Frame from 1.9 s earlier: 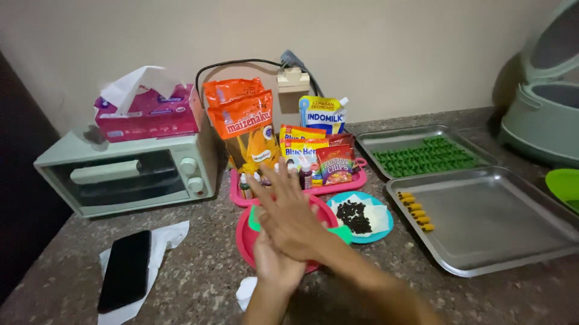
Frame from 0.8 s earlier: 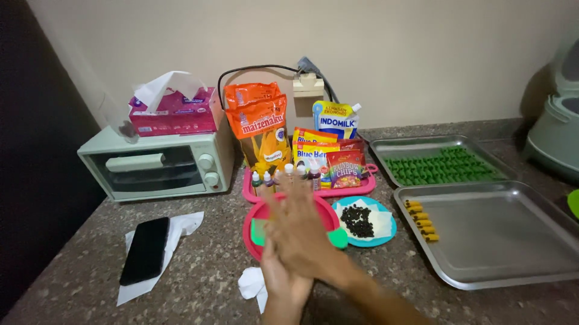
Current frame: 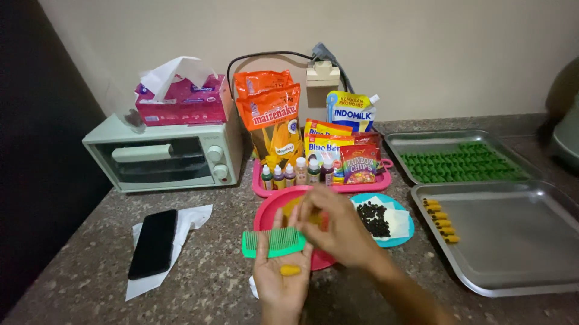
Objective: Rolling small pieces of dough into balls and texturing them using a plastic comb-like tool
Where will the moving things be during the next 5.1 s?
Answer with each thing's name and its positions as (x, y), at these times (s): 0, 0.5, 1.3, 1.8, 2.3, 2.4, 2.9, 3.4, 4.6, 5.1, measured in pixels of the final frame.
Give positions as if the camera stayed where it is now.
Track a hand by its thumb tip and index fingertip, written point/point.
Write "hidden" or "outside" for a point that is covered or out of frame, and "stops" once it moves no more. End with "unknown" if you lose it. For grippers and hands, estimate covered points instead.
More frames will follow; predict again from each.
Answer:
green plastic comb: (291, 240) (285, 240) (304, 247) (293, 246) (324, 254) (327, 255) (348, 271) (303, 248) (336, 267) (328, 260)
small yellow dough log: (289, 270) (290, 263) (312, 272) (288, 255) (308, 255) (312, 255) (332, 255) (289, 237) hidden (315, 248)
left hand: (263, 232)/(280, 210) (257, 233)/(274, 210) (279, 240)/(303, 216) (258, 234)/(296, 210) (287, 240)/(307, 210) (290, 242)/(306, 211) (320, 251)/(340, 222) (274, 235)/(302, 219) (310, 246)/(336, 221) (300, 238)/(327, 218)
right hand: (294, 226)/(300, 224) (293, 263)/(285, 251) (299, 211)/(292, 199) (288, 259)/(286, 258) (288, 228)/(277, 204) (292, 225)/(282, 201) (322, 195)/(311, 179) (289, 247)/(284, 229) (310, 204)/(304, 198) (319, 199)/(321, 203)

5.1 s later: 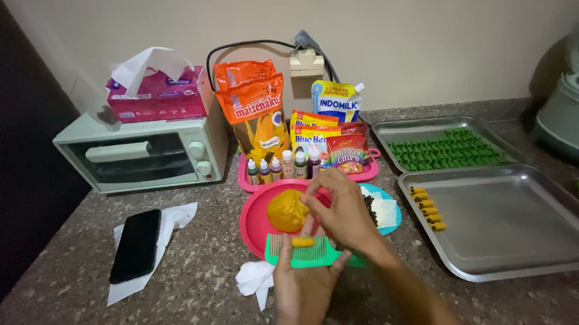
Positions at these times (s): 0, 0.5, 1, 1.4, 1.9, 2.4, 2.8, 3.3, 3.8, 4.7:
green plastic comb: (316, 254) (295, 242) (312, 249) (312, 250) (338, 257) (341, 259) (339, 258) (328, 252) stops
small yellow dough log: (303, 242) (279, 233) (298, 237) (297, 238) (322, 244) (325, 245) (324, 245) (313, 241) (317, 241) (310, 240)
left hand: (286, 234)/(315, 211) (262, 227)/(287, 207) (282, 231)/(306, 213) (282, 231)/(306, 211) (307, 235)/(337, 221) (311, 235)/(341, 225) (308, 235)/(338, 224) (298, 232)/(324, 217) (303, 233)/(325, 216) (295, 232)/(320, 216)
right hand: (305, 193)/(307, 197) (358, 184)/(356, 185) (305, 244)/(301, 232) (303, 244)/(301, 235) (382, 202)/(379, 204) (386, 211)/(379, 218) (379, 206)/(376, 212) (326, 204)/(330, 206) (313, 230)/(314, 233) (362, 189)/(356, 189)

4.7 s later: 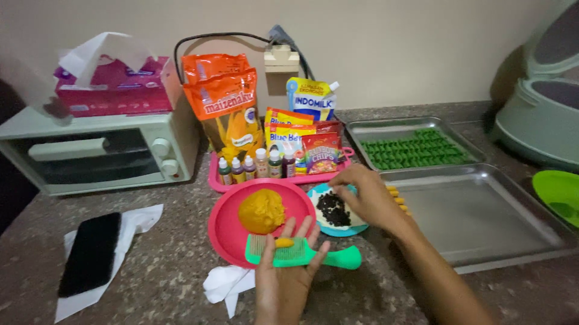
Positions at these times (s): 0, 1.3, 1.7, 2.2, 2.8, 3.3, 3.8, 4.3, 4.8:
green plastic comb: (299, 255) (299, 253) (294, 252) (293, 253) (293, 251) (298, 254) (315, 260) stops
small yellow dough log: (284, 242) (285, 241) (275, 242) (280, 241) (281, 241) (299, 234) (414, 215) (409, 228) (404, 229)
left hand: (269, 234)/(295, 217) (268, 234)/(294, 216) (267, 237)/(285, 225) (267, 233)/(289, 218) (263, 235)/(283, 215) (267, 237)/(297, 218) (284, 236)/(318, 223) (291, 236)/(322, 221) (288, 233)/(320, 221)
right hand: (336, 188)/(331, 188) (311, 210)/(314, 215) (283, 235)/(279, 245) (274, 247)/(274, 238) (282, 247)/(275, 232) (299, 237)/(296, 228) (413, 215)/(415, 214) (415, 227)/(408, 225) (406, 232)/(409, 227)

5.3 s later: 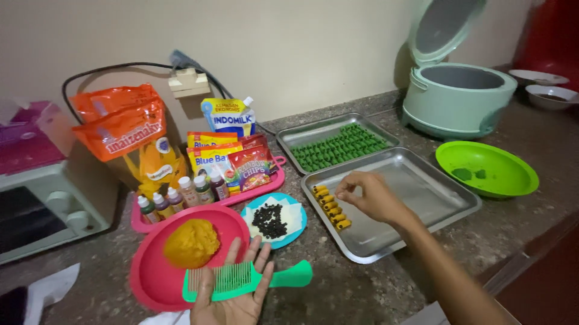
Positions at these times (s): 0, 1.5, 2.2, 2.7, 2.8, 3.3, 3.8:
green plastic comb: (242, 280) (124, 294) (135, 290) (146, 293) (151, 293) (92, 309) (115, 306)
small yellow dough ball: hidden hidden (203, 225) (156, 273) (146, 284) outside outside
left hand: (204, 261)/(240, 238) (66, 314)/(95, 267) (80, 306)/(107, 263) (109, 293)/(129, 260) (116, 289)/(134, 259) outside/(54, 288) (65, 319)/(81, 282)
right hand: (336, 194)/(338, 197) (206, 238)/(201, 235) (198, 226)/(199, 231) outside outside (202, 237)/(195, 209) (200, 250)/(194, 228)

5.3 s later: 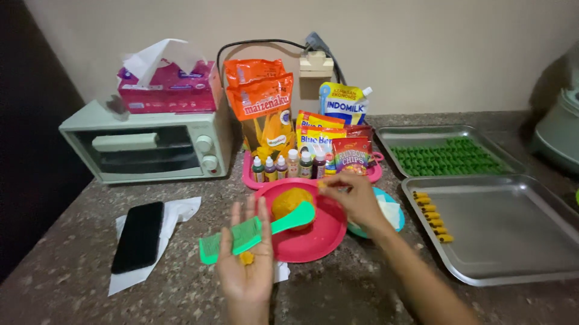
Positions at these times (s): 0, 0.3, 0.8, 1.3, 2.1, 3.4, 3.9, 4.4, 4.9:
green plastic comb: (254, 233) (261, 232) (250, 236) (247, 232) (266, 234) (286, 239) (274, 232) (225, 231) (236, 230)
small yellow dough ball: (246, 258) (256, 256) (246, 265) (246, 259) (263, 263) hidden (264, 267) (219, 265) (230, 262)
tiny pinch of yellow dough: (321, 185) (277, 232) hidden hidden hidden hidden hidden hidden hidden
left hand: (222, 228)/(235, 203) (234, 223)/(246, 198) (219, 230)/(232, 205) (217, 227)/(228, 202) (236, 224)/(250, 199) (244, 233)/(275, 209) (226, 232)/(256, 200) (181, 234)/(199, 201) (196, 232)/(213, 201)
right hand: (318, 189)/(319, 186) (276, 241)/(276, 229) (255, 271)/(247, 270) (311, 210)/(301, 210) (264, 256)/(267, 257) (262, 258)/(252, 206) (329, 164)/(314, 146) (297, 206)/(291, 192) (298, 209)/(299, 209)

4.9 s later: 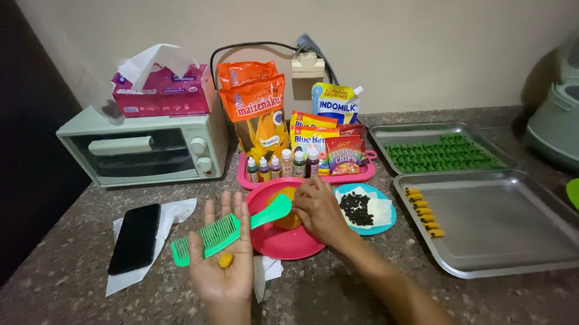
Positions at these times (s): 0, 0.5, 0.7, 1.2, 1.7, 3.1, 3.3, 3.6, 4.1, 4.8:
green plastic comb: (231, 229) (234, 225) (243, 226) (261, 229) (267, 228) (314, 247) (301, 240) (325, 245) (282, 236) (279, 235)
small yellow dough ball: (225, 260) (228, 252) (239, 253) (254, 256) (260, 258) (309, 266) (301, 265) (290, 264) (272, 263) (266, 270)
left hand: (191, 232)/(208, 201) (196, 226)/(212, 197) (205, 225)/(222, 198) (227, 222)/(245, 196) (231, 222)/(251, 197) (277, 234)/(306, 207) (275, 224)/(294, 204) (280, 235)/(307, 208) (242, 228)/(270, 201) (241, 222)/(269, 199)
right hand: (292, 207)/(294, 207) (304, 196)/(304, 200) (311, 183)/(305, 186) (260, 254)/(255, 250) (260, 258)/(268, 256) (285, 212)/(258, 182) (247, 259)/(241, 224) (267, 232)/(244, 191) (276, 266)/(270, 257) (263, 275)/(260, 267)

